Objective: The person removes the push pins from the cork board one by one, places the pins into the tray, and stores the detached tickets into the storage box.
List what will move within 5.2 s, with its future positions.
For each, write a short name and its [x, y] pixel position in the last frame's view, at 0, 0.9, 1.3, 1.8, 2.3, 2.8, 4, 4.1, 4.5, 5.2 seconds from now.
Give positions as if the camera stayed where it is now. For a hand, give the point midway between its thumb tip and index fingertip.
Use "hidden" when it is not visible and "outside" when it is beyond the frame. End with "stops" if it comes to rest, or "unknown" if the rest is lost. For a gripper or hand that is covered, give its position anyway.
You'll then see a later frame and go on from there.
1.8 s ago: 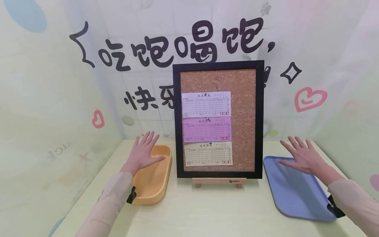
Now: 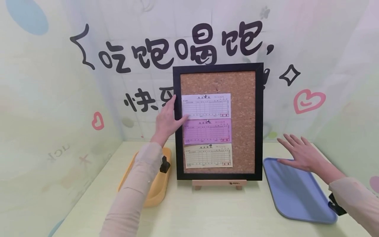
right hand: [272, 150] [266, 130] [260, 124] [246, 115] [227, 105] [212, 101] [203, 94] [203, 94] stops

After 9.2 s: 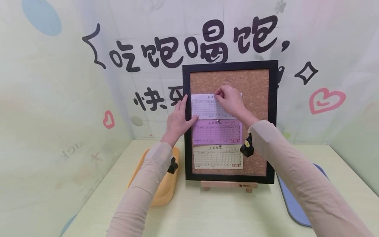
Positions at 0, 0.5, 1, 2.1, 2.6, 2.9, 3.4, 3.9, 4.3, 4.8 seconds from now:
small metal push pin: [216, 95] [215, 95] [216, 95] [218, 99] [223, 107] stops
left hand: [187, 105] [187, 105] [187, 105] [187, 105] [187, 105] [187, 103] [190, 98] [193, 96] [192, 97] [193, 101]
right hand: [211, 95] [211, 96] [211, 96] [214, 100] [219, 108] [220, 110] stops

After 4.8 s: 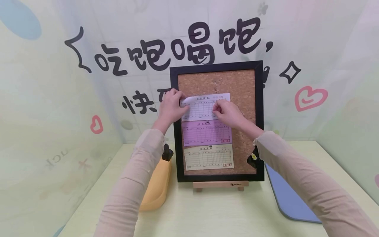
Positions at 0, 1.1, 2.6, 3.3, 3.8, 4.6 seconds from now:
white paper ticket: [205, 107] [206, 107] [176, 119] [159, 138] [154, 154] [149, 165]
small metal push pin: [213, 111] [216, 113] [255, 140] [272, 156] [278, 163] [281, 177]
left hand: [181, 103] [180, 103] [148, 121] [133, 144] [128, 159] [124, 170]
right hand: [209, 112] [212, 115] [251, 141] [267, 156] [272, 164] [276, 177]

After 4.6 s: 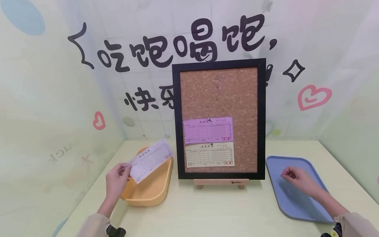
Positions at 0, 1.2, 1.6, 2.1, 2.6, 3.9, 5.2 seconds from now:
white paper ticket: [150, 161] [150, 170] [151, 172] [153, 174] [155, 179] stops
small metal push pin: [282, 176] [287, 186] [286, 187] stops
left hand: [126, 166] [130, 172] [129, 172] [133, 174] [138, 180] [147, 165] [174, 133]
right hand: [276, 176] [281, 186] [280, 187] [280, 187] [280, 189] [280, 184] [258, 146]

